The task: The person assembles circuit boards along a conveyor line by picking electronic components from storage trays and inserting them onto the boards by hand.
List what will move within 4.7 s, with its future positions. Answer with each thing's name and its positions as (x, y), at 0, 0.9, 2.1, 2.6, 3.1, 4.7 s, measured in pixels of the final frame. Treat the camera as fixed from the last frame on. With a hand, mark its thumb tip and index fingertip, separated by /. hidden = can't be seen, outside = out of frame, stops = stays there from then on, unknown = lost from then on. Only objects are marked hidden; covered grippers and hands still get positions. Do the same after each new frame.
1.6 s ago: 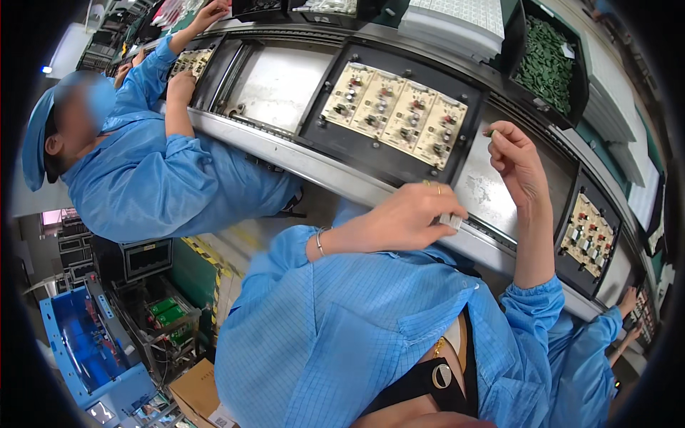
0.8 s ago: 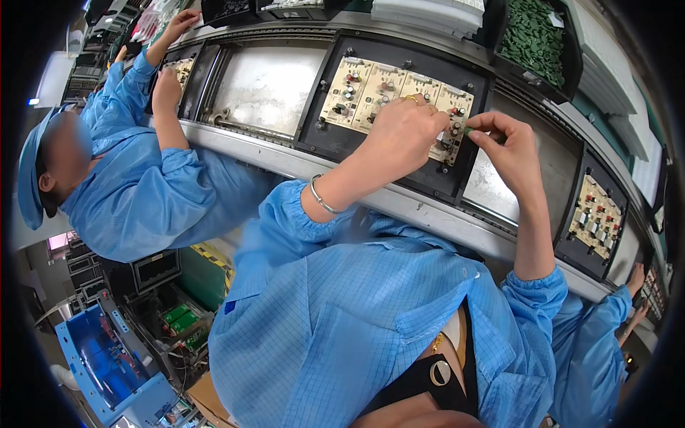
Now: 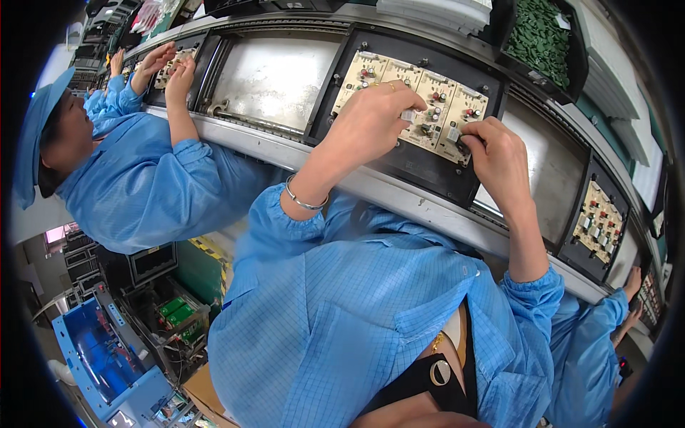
small white relay: hidden hidden hidden hidden (375, 22) (390, 108)
small white relay: hidden hidden hidden hidden (362, 20) (349, 90)
green disc component: hidden (459, 125) (426, 123) (428, 124) stops
left hand: (405, 122)/(420, 106) (394, 44)/(398, 23) outside outside (374, 26)/(371, 13) (353, 96)/(359, 85)
right hand: (469, 137)/(467, 131) (460, 129)/(457, 118) (439, 124)/(437, 116) (438, 123)/(437, 116) (487, 86)/(490, 74) (494, 19)/(489, 7)

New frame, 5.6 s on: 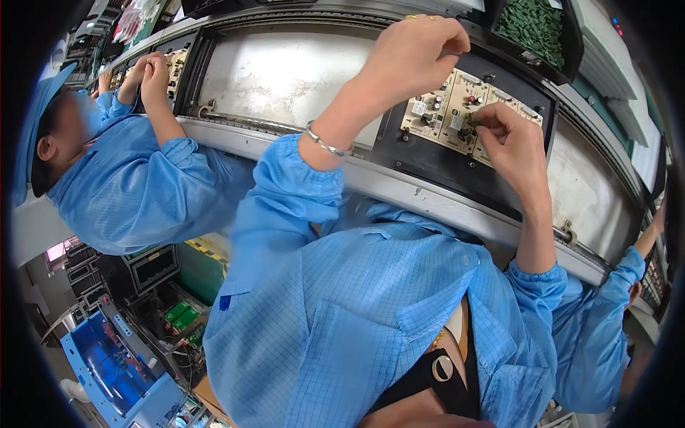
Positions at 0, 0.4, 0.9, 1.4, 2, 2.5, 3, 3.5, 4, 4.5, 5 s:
black carrier with circuit boards: (471, 118) (471, 118) (471, 118) (471, 118) (471, 118) (471, 118) (471, 118) (471, 118) (503, 127) (573, 185) (573, 185)
green disc component: hidden hidden hidden hidden (499, 43) (448, 110) (441, 116) hidden hidden hidden hidden
left hand: (448, 54)/(458, 47) (444, 58)/(447, 51) (437, 56)/(442, 50) (421, 44)/(406, 23) (245, 403)/(234, 425) (200, 394)/(188, 412) (193, 381)/(171, 389) (191, 370)/(173, 384) (218, 360)/(190, 366) (221, 343)/(210, 348) (222, 327)/(209, 352)
right hand: (483, 130)/(480, 117) (476, 128)/(474, 119) (478, 120)/(478, 111) (513, 36)/(521, 19) (508, 49)/(507, 36) (461, 116)/(458, 107) (450, 113)/(450, 107) (430, 108)/(433, 98) (416, 129)/(422, 126) (521, 148)/(527, 155) (420, 98)/(428, 97)

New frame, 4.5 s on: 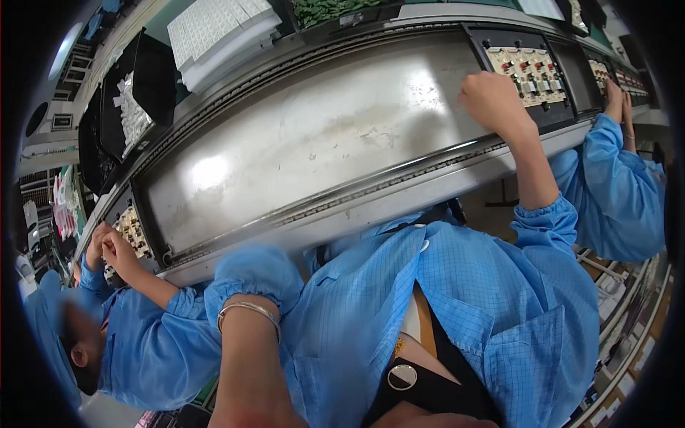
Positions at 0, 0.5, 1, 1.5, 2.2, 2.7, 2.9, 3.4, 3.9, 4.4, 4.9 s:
left hand: outside outside outside outside outside outside outside outside outside (362, 427)/outside (256, 48)/(242, 41)
right hand: (459, 95)/(469, 96) (329, 127)/(336, 120) (327, 143)/(330, 139) (328, 140)/(332, 138) (331, 139)/(332, 138) stops

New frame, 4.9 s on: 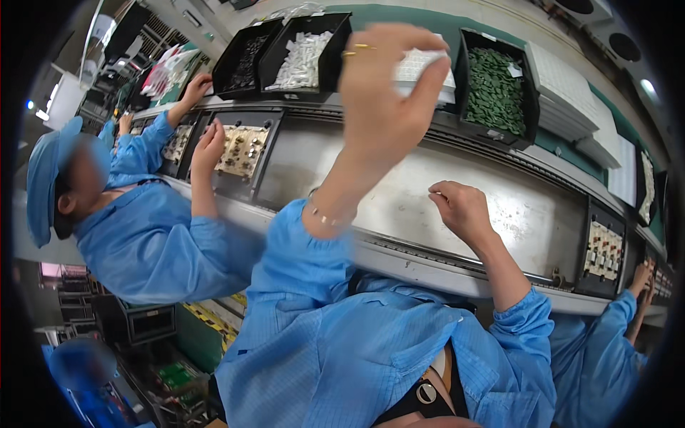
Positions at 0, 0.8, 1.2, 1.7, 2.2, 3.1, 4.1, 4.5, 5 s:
small white relay: hidden (397, 71) (359, 87) (269, 183) (276, 208) (251, 158) (258, 157) stops
small white relay: hidden hidden (349, 91) (262, 188) hidden hidden hidden hidden (226, 155)
green disc component: hidden hidden hidden hidden hidden hidden hidden (311, 128) (299, 119)
left hand: (433, 68)/(423, 52) (397, 79)/(390, 67) (363, 99)/(354, 79) (273, 186)/(267, 175) (289, 204)/(282, 191) (251, 165)/(250, 150) (261, 161)/(262, 150) (257, 163)/(257, 151) (231, 158)/(232, 149)
right hand: (433, 197)/(434, 194) (436, 186)/(435, 183) (455, 166)/(455, 159) (503, 99)/(503, 81) (497, 89)/(493, 77) (380, 14)/(388, 14) (328, 90)/(330, 77) (316, 110)/(312, 105) (304, 116)/(306, 111)

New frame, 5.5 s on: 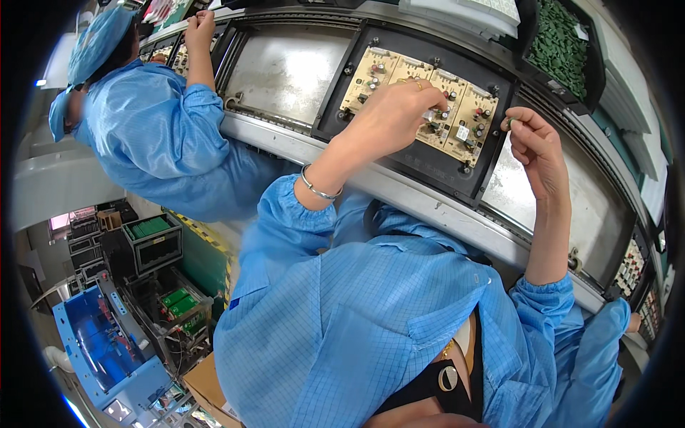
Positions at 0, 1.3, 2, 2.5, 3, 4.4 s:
small white relay: hidden hidden hidden (414, 6) (382, 75) (401, 113)
small white relay: hidden hidden hidden (403, 5) (372, 76) hidden
green disc component: (506, 124) (470, 139) (472, 137) hidden hidden hidden
green disc component: hidden hidden hidden (457, 122) (439, 122) (443, 131)
left hand: (423, 116)/(439, 105) (410, 78)/(417, 61) outside (415, 10)/(412, 1) (385, 82)/(391, 65) (394, 115)/(406, 107)
right hand: (513, 124)/(506, 111) (479, 138)/(478, 130) (490, 105)/(483, 86) (463, 131)/(461, 117) (449, 124)/(450, 116) (448, 109)/(441, 87)

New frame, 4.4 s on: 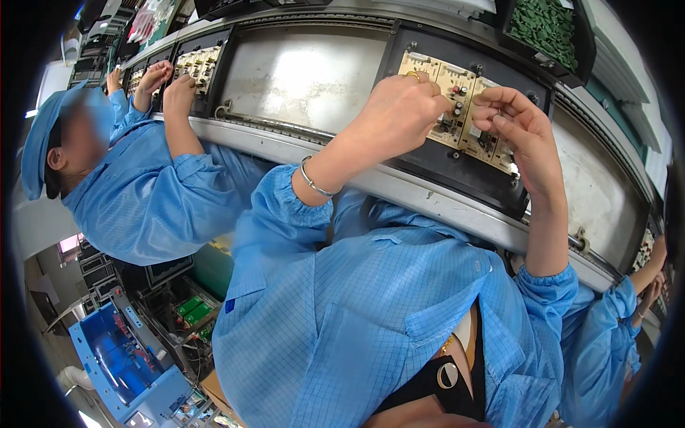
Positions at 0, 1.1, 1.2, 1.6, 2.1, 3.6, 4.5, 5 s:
black carrier with circuit boards: (462, 114) (462, 114) (462, 114) (462, 114) (462, 114) (462, 114) (462, 114) (455, 102)
green disc component: hidden hidden hidden hidden hidden (445, 82) (423, 106) hidden
left hand: (431, 119)/(443, 110) (393, 97)/(410, 85) (392, 97)/(410, 85) (394, 99)/(411, 85) (394, 76)/(413, 64) (408, 39)/(408, 25) (402, 42)/(402, 28) (388, 28)/(384, 17)
right hand: (491, 114)/(480, 90) (471, 117)/(467, 109) (470, 117)/(467, 110) (461, 114)/(458, 106) (457, 112)/(457, 103) (452, 89)/(442, 72) (431, 101)/(430, 95) (376, 124)/(375, 109)

